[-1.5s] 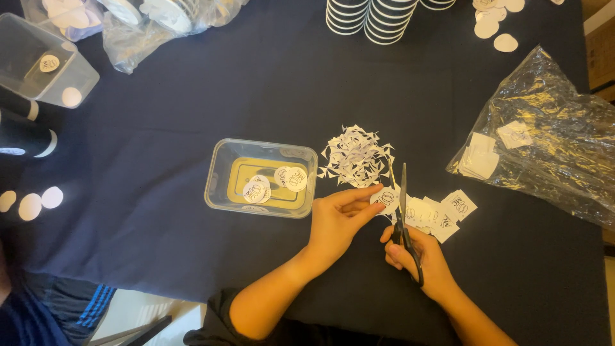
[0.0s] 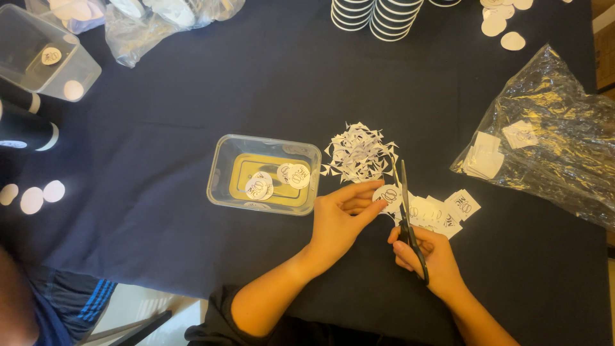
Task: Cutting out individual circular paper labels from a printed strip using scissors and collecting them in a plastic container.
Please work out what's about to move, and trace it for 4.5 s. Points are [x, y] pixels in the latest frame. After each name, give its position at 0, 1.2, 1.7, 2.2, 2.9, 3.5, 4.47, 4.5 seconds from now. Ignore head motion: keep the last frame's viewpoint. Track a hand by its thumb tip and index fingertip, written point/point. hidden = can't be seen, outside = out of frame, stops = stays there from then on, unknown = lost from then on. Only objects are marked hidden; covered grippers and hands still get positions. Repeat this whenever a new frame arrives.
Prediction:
black-handled scissors: [406, 223] [404, 224] [404, 223] [405, 223] [407, 222] [407, 222] [395, 232] [393, 233]
white printed paper label: [388, 198] [388, 199] [388, 199] [387, 198] [389, 198] [387, 198] [375, 191] [373, 190]
left hand: [385, 204]/[381, 181] [384, 204]/[383, 184] [384, 205]/[383, 185] [383, 202]/[382, 183] [384, 203]/[383, 185] [381, 200]/[382, 181] [366, 190]/[374, 175] [365, 189]/[373, 175]
right hand: [392, 244]/[390, 245] [391, 245]/[387, 244] [391, 244]/[388, 244] [391, 243]/[390, 245] [394, 243]/[392, 245] [394, 243]/[395, 248] [405, 244]/[376, 266] [401, 249]/[376, 267]

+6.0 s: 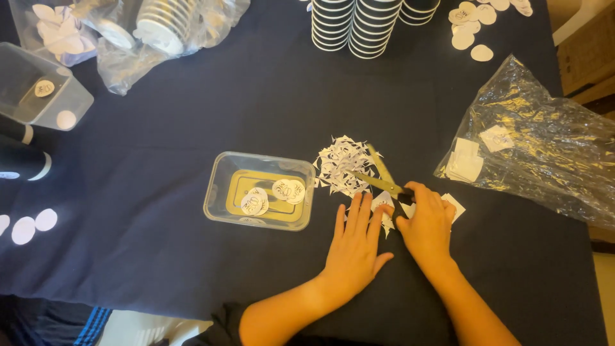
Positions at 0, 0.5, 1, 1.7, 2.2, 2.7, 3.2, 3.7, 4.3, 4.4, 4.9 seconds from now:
black-handled scissors: [393, 188] [423, 193] [445, 199] [436, 202] [426, 200] [398, 215] [379, 224] [383, 234] [381, 233] [384, 229] [387, 231]
white printed paper label: hidden hidden [409, 206] [394, 224] [381, 216] [375, 204] [359, 195] [358, 188] [367, 200] stops
left hand: [389, 252]/[379, 209] [380, 217]/[373, 179] [357, 181]/[361, 168] [389, 219]/[384, 202] [377, 213]/[378, 205] [367, 204]/[375, 204] [350, 195]/[360, 188] [354, 195]/[354, 182] [363, 203]/[361, 179] [362, 201]/[363, 183] [359, 199]/[354, 191]
right hand: [389, 208]/[405, 187] [402, 210]/[417, 195] [421, 201]/[435, 197] [400, 216]/[416, 210] [391, 224]/[412, 205] [379, 242]/[385, 229] [371, 253]/[367, 247] [378, 260]/[368, 252] [368, 260]/[361, 246] [370, 256]/[365, 245] [378, 252]/[369, 249]

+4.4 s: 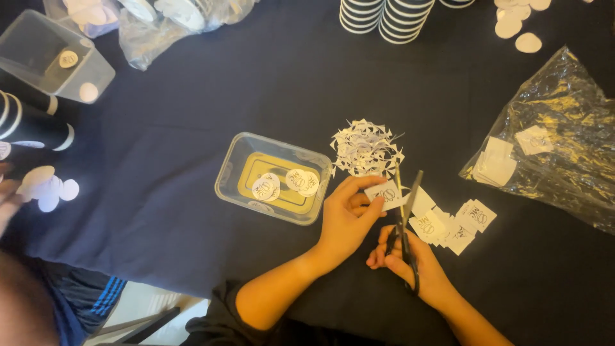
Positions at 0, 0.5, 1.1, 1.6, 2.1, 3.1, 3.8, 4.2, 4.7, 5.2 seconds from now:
black-handled scissors: [402, 228] [404, 230] [406, 228] [408, 227] [409, 226] stops
white printed paper label: [384, 195] [385, 193] [391, 194] [396, 200] [397, 200] [396, 198] [401, 202] [398, 199] [401, 203] [401, 203]
left hand: [381, 197]/[384, 178] [378, 195]/[374, 186] [385, 201]/[384, 186] [389, 206]/[389, 191] [389, 205]/[389, 189] [388, 204]/[388, 188] [392, 207]/[395, 197] [390, 206]/[385, 184] [392, 209]/[390, 191] [392, 210]/[390, 192]
right hand: [384, 254]/[380, 242] [393, 251]/[384, 247] [394, 250]/[385, 248] [394, 249]/[387, 247] [393, 246]/[390, 249] [391, 243]/[391, 249] [396, 243]/[396, 247] stops

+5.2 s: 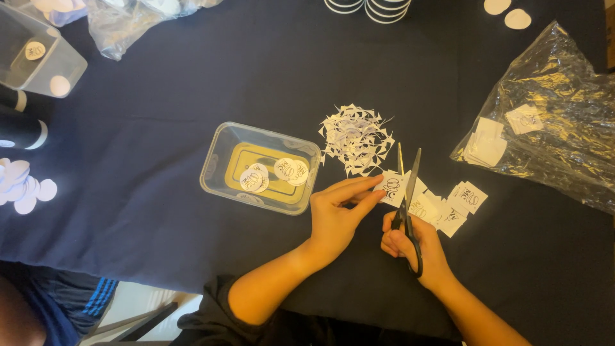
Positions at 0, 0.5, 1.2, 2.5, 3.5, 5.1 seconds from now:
white printed paper label: [391, 188] [390, 188] [387, 185] [385, 187] [385, 190] [388, 176]
left hand: [382, 196]/[379, 178] [381, 196]/[378, 177] [376, 188]/[375, 172] stops
right hand: [389, 229]/[385, 235] [388, 229]/[386, 236] [386, 229]/[392, 238] [388, 230]/[397, 238] [390, 231]/[393, 236] [390, 221]/[392, 232]

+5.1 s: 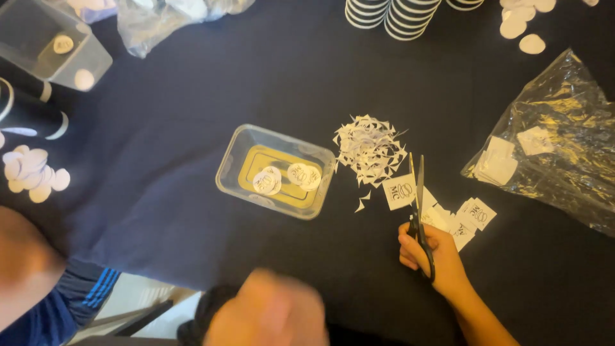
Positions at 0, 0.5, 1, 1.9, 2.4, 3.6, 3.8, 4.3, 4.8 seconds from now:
white printed paper label: [400, 191] [399, 191] [401, 190] [413, 189] [412, 194] [406, 190] [406, 189] [414, 194] [412, 196]

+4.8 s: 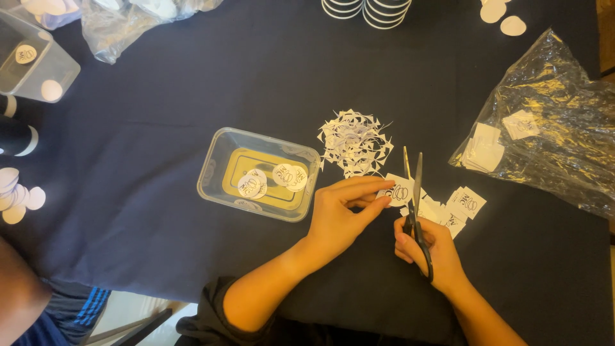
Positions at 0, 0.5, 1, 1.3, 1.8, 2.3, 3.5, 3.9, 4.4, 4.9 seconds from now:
left hand: [388, 198]/[391, 183] [384, 195]/[389, 182] [380, 193]/[389, 178] [381, 199]/[393, 184] [379, 195]/[387, 181] [382, 195]/[386, 183] [386, 196]/[379, 173] [387, 196]/[388, 174] [385, 197]/[387, 172] [383, 193]/[381, 171]

